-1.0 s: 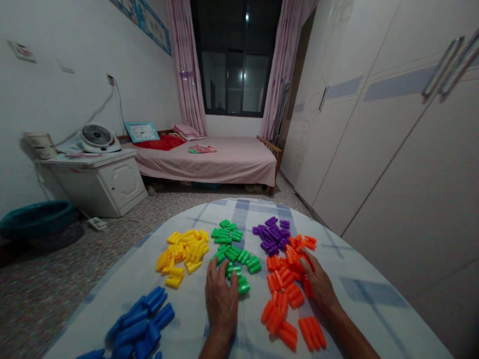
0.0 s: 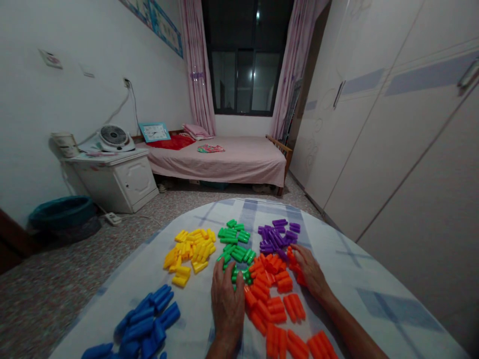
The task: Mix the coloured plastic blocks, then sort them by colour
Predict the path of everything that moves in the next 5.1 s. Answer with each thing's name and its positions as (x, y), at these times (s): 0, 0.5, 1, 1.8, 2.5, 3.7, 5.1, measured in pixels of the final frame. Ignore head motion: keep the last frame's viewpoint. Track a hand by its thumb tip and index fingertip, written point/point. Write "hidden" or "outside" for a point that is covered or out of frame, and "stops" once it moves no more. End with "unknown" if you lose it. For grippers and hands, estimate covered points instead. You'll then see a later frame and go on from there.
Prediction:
bunch of orange plastic blocks: (273, 295) (268, 295) (268, 295) (276, 323) (285, 352) (287, 342) (287, 342)
bunch of green plastic blocks: (237, 248) (232, 240) (232, 240) (243, 252) (256, 266) (277, 266) (277, 266)
bunch of purple plastic blocks: (278, 237) (276, 236) (261, 244) (269, 257) (277, 273) (285, 273) (285, 273)
bunch of yellow plastic blocks: (190, 250) (190, 250) (190, 250) (190, 250) (190, 250) (190, 250) (203, 253)
bunch of blue plastic blocks: (144, 324) (144, 324) (144, 324) (144, 324) (144, 324) (173, 356) (229, 331)
left hand: (237, 274)/(235, 263) (236, 273)/(233, 261) (235, 273)/(230, 260) (228, 269)/(220, 257) (258, 286)/(265, 285) (176, 295)/(183, 282) (201, 238)/(204, 231)
right hand: (294, 253)/(287, 247) (291, 222)/(289, 219) (267, 234)/(264, 234) unknown

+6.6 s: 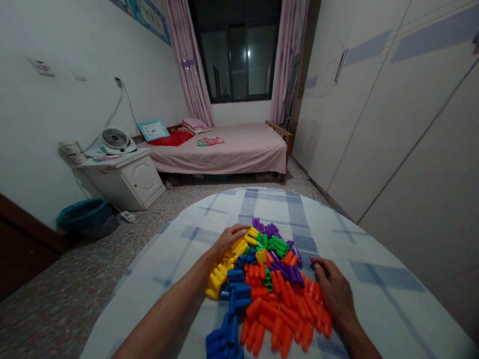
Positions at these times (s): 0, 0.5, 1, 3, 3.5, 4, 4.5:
bunch of orange plastic blocks: (286, 311) (286, 311) (286, 311) (286, 311) (286, 311) (281, 339) outside
bunch of yellow plastic blocks: (232, 258) (236, 266) (240, 264) (242, 268) stops
bunch of blue plastic blocks: (233, 309) (233, 309) (233, 309) (233, 309) (233, 309) (236, 347) outside
left hand: (247, 232)/(252, 230) (288, 279)/(293, 266) (215, 273)/(220, 264) unknown
right hand: (316, 265)/(310, 262) (317, 265)/(310, 262) (304, 264)/(297, 257) (299, 281)/(294, 267) (300, 281)/(296, 268) (286, 308)/(283, 287) (279, 309)/(270, 282)

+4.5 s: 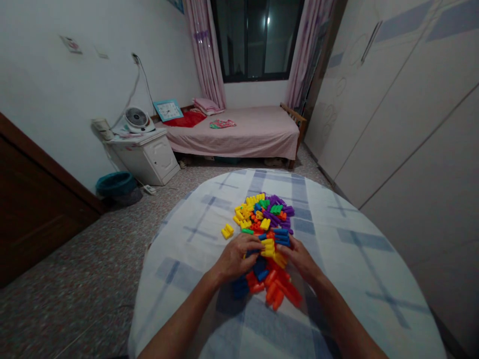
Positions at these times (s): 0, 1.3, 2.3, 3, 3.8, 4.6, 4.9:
pile of mixed-colour plastic blocks: hidden (261, 230) (263, 230) (265, 232) (263, 235) (262, 244) (262, 247)
left hand: (257, 255)/(265, 247) (224, 217)/(224, 210) (248, 194)/(250, 189) (262, 199)/(266, 198) (258, 186)/(262, 192) (234, 227)/(241, 218) (240, 223)/(239, 216)
right hand: (276, 244)/(272, 231) (292, 210)/(294, 204) (287, 202)/(280, 201) (274, 196)/(266, 196) (263, 187)/(258, 189) (289, 231)/(284, 224) (283, 228)/(279, 221)

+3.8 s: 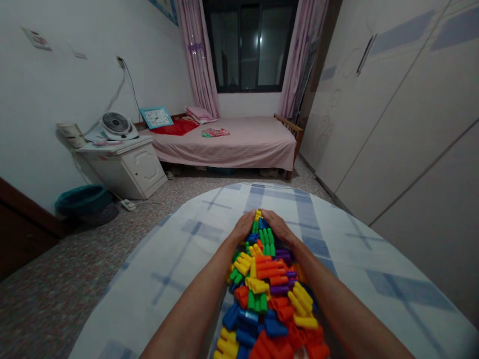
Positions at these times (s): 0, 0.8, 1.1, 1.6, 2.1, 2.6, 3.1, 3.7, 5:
pile of mixed-colour plastic blocks: (266, 284) (269, 322) (265, 311) (276, 338) (270, 328) (271, 324) (273, 333) (267, 286) (267, 289)
left hand: (256, 210)/(261, 216) (222, 291)/(233, 271) (232, 271)/(232, 255) (276, 294)/(282, 280) (220, 356)/(211, 300) (271, 306)/(257, 259) outside (254, 331)/(254, 286) (259, 222)/(263, 229)
right hand: (263, 212)/(257, 212) (312, 298)/(300, 280) (296, 277)/(287, 263) (288, 273)/(272, 260) (343, 328)/(328, 302) (286, 284)/(271, 271) outside/(297, 326) (290, 333)/(276, 303) (268, 224)/(265, 235)

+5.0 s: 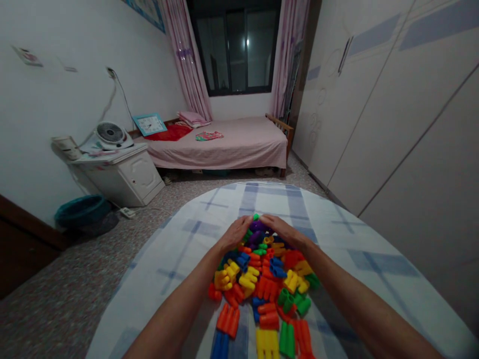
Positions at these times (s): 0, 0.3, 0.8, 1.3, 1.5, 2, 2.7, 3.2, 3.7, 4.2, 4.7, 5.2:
pile of mixed-colour plastic blocks: (262, 274) (262, 286) (261, 287) (262, 301) (262, 301) (256, 285) (254, 263) (254, 246) (253, 255) stops
left hand: (252, 217)/(257, 223) (250, 272)/(256, 265) (237, 254)/(236, 248) (266, 281)/(267, 254) (251, 327)/(256, 288) (248, 353)/(236, 291) outside/(238, 321) (243, 276)/(230, 248) (204, 307)/(196, 283) (198, 313)/(190, 289) (198, 314)/(191, 289) unknown
right hand: (260, 218)/(258, 228) (281, 286)/(275, 279) (290, 264)/(284, 253) unknown

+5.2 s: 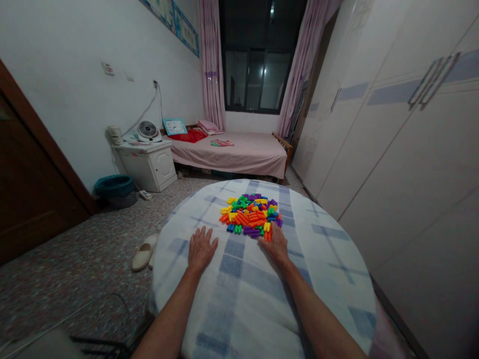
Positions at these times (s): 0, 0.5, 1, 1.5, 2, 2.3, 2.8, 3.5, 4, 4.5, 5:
orange plastic block: hidden (261, 258) (257, 269) (258, 265) (252, 254) (244, 246) (248, 247) (251, 256) (247, 253) (210, 217) (197, 225)
orange plastic block: hidden (265, 257) (264, 262) (265, 260) (262, 256) (265, 249) (257, 258) (256, 256) (250, 257) (213, 219) hidden
yellow plastic block: (267, 226) (262, 245) (257, 243) stops
right hand: (262, 237)/(270, 222) (267, 249)/(267, 236) (268, 247)/(266, 239) (268, 248)/(263, 242) (262, 254)/(258, 248) (264, 250)/(262, 242) (268, 245)/(263, 243) stops

